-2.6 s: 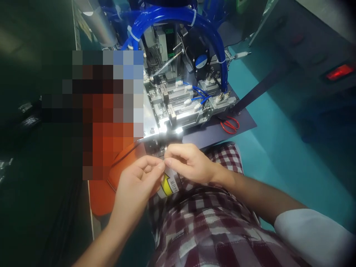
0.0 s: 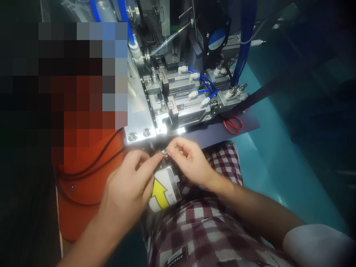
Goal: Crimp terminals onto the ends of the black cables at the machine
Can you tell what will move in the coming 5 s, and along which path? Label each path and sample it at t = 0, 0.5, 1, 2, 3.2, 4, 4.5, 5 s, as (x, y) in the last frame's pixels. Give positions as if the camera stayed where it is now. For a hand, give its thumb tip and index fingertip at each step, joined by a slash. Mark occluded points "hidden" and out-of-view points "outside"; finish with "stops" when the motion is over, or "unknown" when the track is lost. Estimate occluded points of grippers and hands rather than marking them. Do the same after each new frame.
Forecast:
left hand: (152, 167)/(162, 156) (150, 167)/(161, 154) (150, 167)/(160, 156) (152, 165)/(160, 157) (152, 165)/(161, 157) (146, 166)/(158, 156) stops
right hand: (166, 149)/(171, 156) (167, 149)/(172, 158) (165, 148)/(170, 156) (170, 153)/(170, 160) (163, 148)/(168, 153) (165, 147)/(170, 155) (168, 141)/(169, 154) (166, 145)/(171, 156)

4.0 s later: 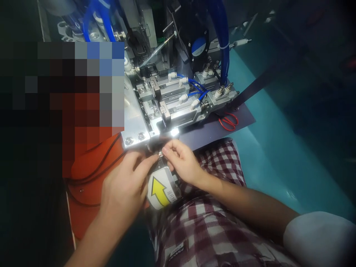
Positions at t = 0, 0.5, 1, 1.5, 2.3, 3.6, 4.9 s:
black cable with stripped end: (160, 155) (159, 155) (157, 157) (132, 178) (128, 174) (116, 153) (94, 172)
left hand: (145, 168)/(156, 158) (143, 167)/(155, 158) (144, 166)/(155, 158) (114, 193)/(116, 188) (107, 199)/(118, 171) (120, 167)/(111, 154) outside/(13, 237)

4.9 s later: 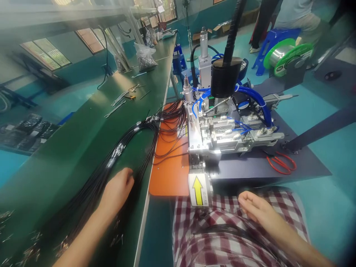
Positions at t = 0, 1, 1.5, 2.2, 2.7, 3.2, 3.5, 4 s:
black cable with stripped end: (133, 177) (197, 174) (208, 164) (208, 171) (203, 170) (201, 170) (203, 171) (202, 173)
left hand: (132, 177)/(134, 174) (195, 185)/(190, 188) (209, 169)/(209, 170) (208, 173)/(208, 172) (204, 168)/(199, 172) (200, 168)/(197, 171) (202, 169)/(200, 173) (202, 171)/(201, 176)
right hand: (235, 198)/(243, 209) (206, 179)/(208, 171) (210, 163)/(213, 166) (209, 173)/(210, 174) (205, 171)/(205, 169) (204, 172)/(206, 178) (205, 173)/(207, 179) (205, 176)/(206, 179)

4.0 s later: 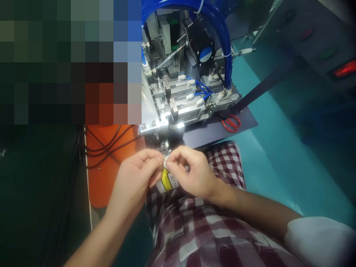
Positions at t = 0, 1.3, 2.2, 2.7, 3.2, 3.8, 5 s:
black cable with stripped end: (165, 161) (175, 166) (170, 160) (161, 154) (160, 153) (161, 153) (162, 155)
left hand: (165, 159)/(164, 165) (174, 170)/(173, 170) (172, 165)/(169, 167) (159, 153)/(156, 159) (158, 150)/(157, 159) (160, 152)/(157, 158) (163, 153)/(160, 159)
right hand: (169, 163)/(171, 166) (180, 158)/(181, 164) (174, 156)/(176, 162) (162, 157)/(166, 157) (161, 155)/(165, 158) (166, 151)/(167, 158) (166, 154)/(168, 158)

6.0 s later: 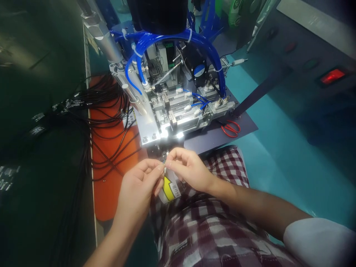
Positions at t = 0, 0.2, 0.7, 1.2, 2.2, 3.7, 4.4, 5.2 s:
black cable with stripped end: (165, 165) (165, 165) (166, 167) (166, 168) (167, 155) stops
left hand: (165, 164)/(163, 173) (165, 164)/(162, 176) (168, 167)/(164, 175) (169, 168)/(164, 176) (156, 166)/(165, 159) (156, 165)/(164, 156) stops
right hand: (162, 165)/(169, 167) (165, 163)/(171, 169) (165, 168)/(172, 171) (166, 167)/(174, 172) (169, 152)/(176, 158) stops

